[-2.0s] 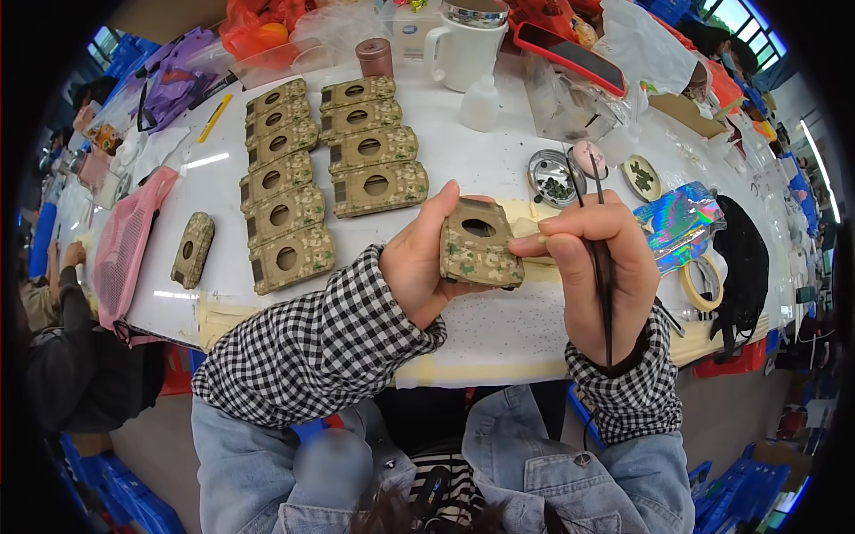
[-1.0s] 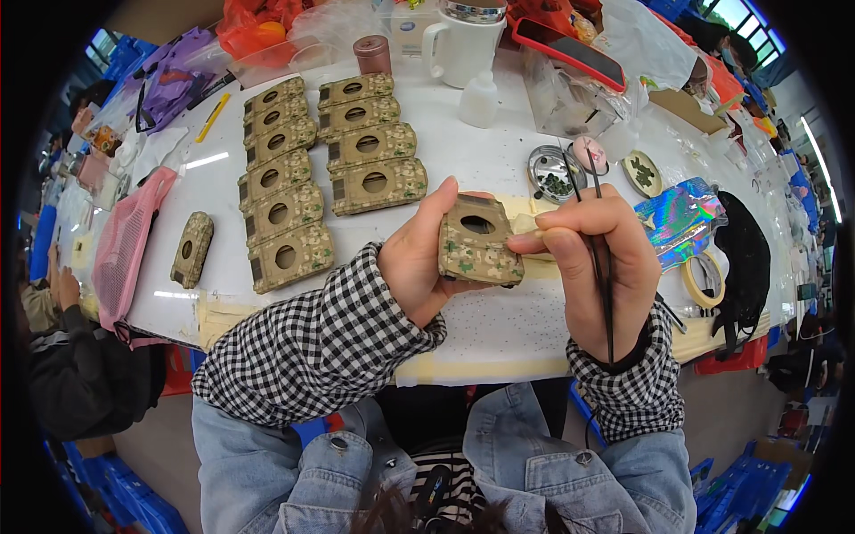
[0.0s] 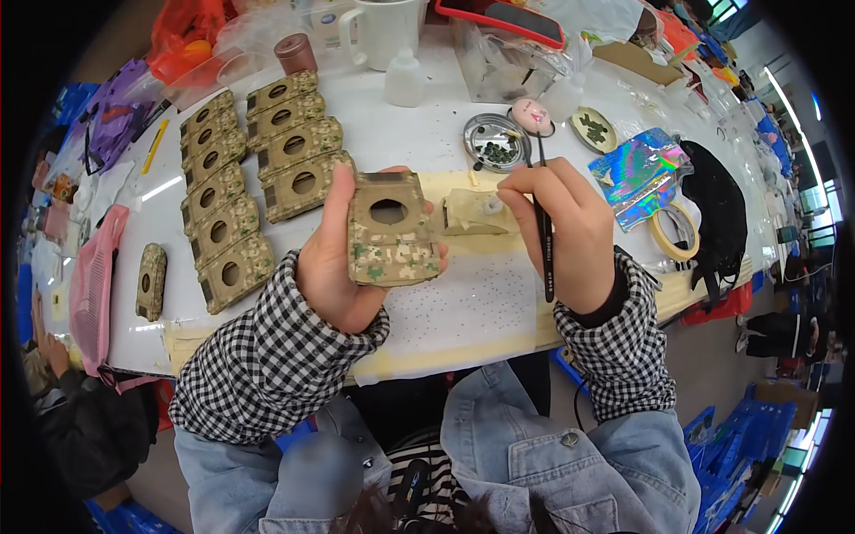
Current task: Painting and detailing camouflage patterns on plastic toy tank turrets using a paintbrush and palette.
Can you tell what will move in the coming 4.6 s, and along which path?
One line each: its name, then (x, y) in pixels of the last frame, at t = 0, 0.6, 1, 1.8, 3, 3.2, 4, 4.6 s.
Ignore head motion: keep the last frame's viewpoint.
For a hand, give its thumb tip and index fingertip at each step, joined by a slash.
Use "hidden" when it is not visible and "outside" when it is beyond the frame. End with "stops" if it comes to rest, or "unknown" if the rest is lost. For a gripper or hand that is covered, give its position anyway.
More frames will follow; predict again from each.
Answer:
black tweezers: (542, 224) (584, 268) (576, 265) (574, 265) (574, 265) (574, 265) (585, 253) (539, 194)
left hand: (332, 169)/(403, 170) (325, 187)/(407, 181) (325, 187)/(408, 184) (325, 184)/(408, 185) (323, 186)/(409, 187) (323, 183)/(409, 186) (331, 185)/(414, 185) (340, 179)/(410, 179)
right hand: (510, 196)/(519, 181) (562, 273)/(550, 266) (551, 269)/(539, 270) (552, 268)/(540, 271) unknown

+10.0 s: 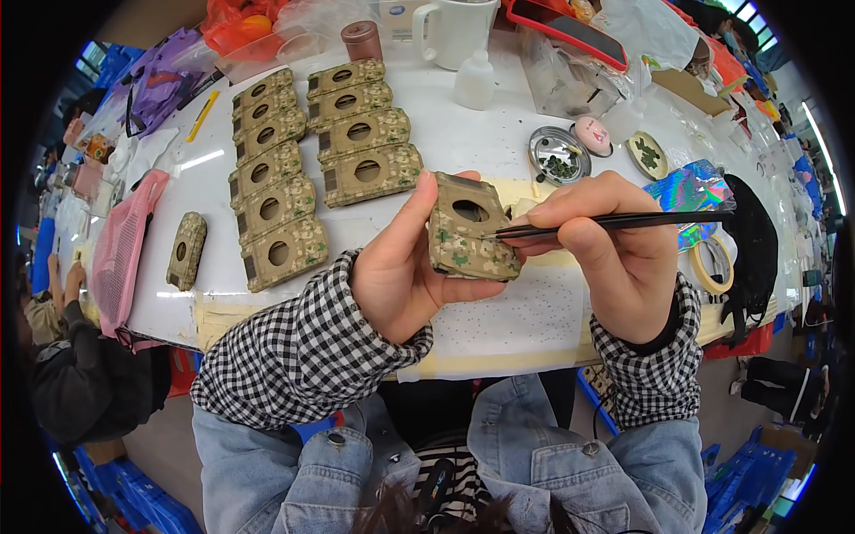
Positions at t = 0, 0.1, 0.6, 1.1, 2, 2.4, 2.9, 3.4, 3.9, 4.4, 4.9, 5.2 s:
camouflage toy tank hull: (472, 228) (472, 229) (471, 229) (471, 228) (469, 240) (474, 242) (481, 246) (482, 245) (480, 246) (470, 241) (460, 240) hidden
black tweezers: (611, 222) (611, 222) (611, 222) (628, 213) (612, 245) (645, 246) (616, 250) (608, 250) (653, 237) (637, 259) (622, 339) (619, 340)
small wooden applicator stick: hidden hidden hidden hidden (562, 214) (594, 213) (552, 232) (542, 237) (599, 213) (561, 206) stops
left hand: (415, 175)/(485, 184) (415, 173)/(485, 183) (415, 175)/(485, 185) (412, 174)/(486, 182) (426, 189)/(487, 196) (433, 193)/(495, 201) (436, 196)/(497, 208) (436, 195)/(497, 208) (439, 194)/(500, 207) (430, 190)/(491, 197) (426, 188)/(489, 196) unknown
right hand: (560, 228)/(542, 218) (558, 227)/(540, 218) (561, 231)/(543, 218) (614, 204)/(570, 191) (573, 231)/(585, 211) (604, 219)/(617, 205) (571, 232)/(566, 222) (560, 239)/(559, 230) (616, 208)/(610, 203) (606, 228)/(617, 186) (595, 335)/(590, 325) (591, 334)/(589, 328)

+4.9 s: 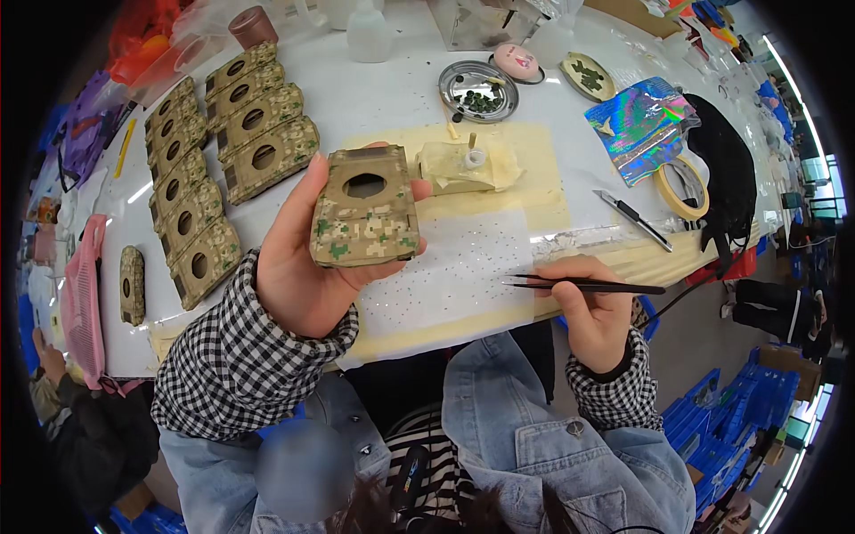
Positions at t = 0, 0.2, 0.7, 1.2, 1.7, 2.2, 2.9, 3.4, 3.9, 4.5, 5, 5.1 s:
black tweezers: (585, 284) (583, 285) (580, 285) (579, 285) (582, 283) (580, 283) (579, 283) (614, 252) (573, 197) (551, 206) (549, 216) (548, 218)
right hand: (553, 284)/(545, 272) (548, 283)/(545, 276) (544, 283)/(541, 275) (544, 283)/(540, 275) (547, 280)/(541, 275) (544, 281)/(540, 273) (543, 280)/(538, 275) (575, 249)/(569, 241) (478, 229)/(478, 198) (451, 249)/(460, 218) (444, 264)/(456, 222) (444, 264)/(456, 222)

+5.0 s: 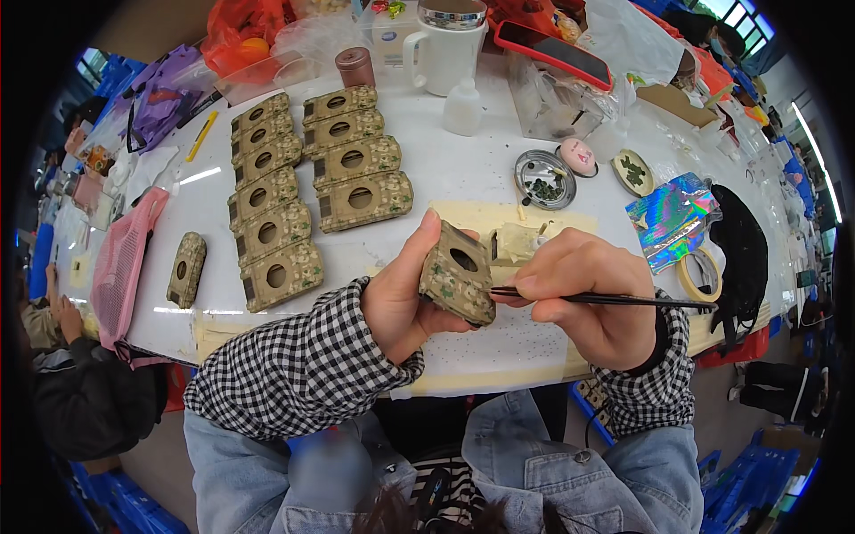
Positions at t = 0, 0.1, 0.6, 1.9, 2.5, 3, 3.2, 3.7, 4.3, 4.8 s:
black tweezers: (598, 298) (598, 299) (603, 292) (592, 306) (594, 300) (594, 298) (594, 298) (596, 297) (634, 262) (577, 254)
right hand: (523, 321)/(536, 293) (523, 321)/(536, 293) (533, 312)/(538, 284) (520, 316)/(526, 291) (524, 312)/(527, 285) (528, 308)/(530, 285) (527, 310)/(530, 283) (528, 308)/(531, 281) (602, 239)/(604, 224) (546, 237)/(557, 225)

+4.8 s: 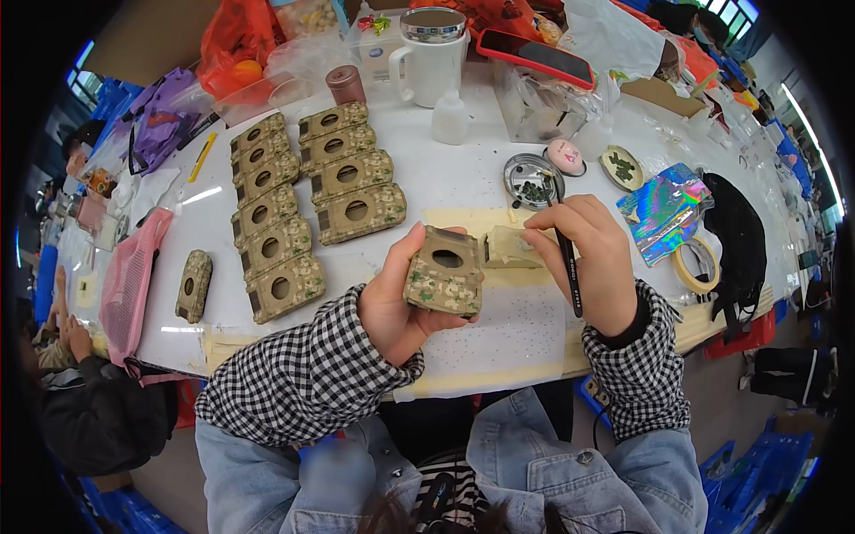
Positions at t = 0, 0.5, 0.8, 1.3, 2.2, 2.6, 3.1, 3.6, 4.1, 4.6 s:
camouflage toy tank hull: (445, 272) (443, 276) (441, 279) (442, 278) (418, 251) stops
black tweezers: (565, 251) (565, 265) (555, 265) (554, 264) (612, 284) (556, 321) (550, 316) (551, 316) (550, 314) hidden
small wooden applicator stick: (528, 234) (499, 263) (490, 265) (489, 266) (533, 232) stops
left hand: (409, 229)/(467, 236) (416, 232)/(473, 247) (415, 233)/(469, 247) (416, 234)/(471, 247) (381, 207)/(442, 213) unknown
right hand: (535, 237)/(544, 224) (517, 262)/(513, 253) (511, 260)/(505, 255) (509, 258)/(504, 257) (605, 293)/(606, 225) (520, 334)/(516, 322) (517, 327)/(511, 320) stops

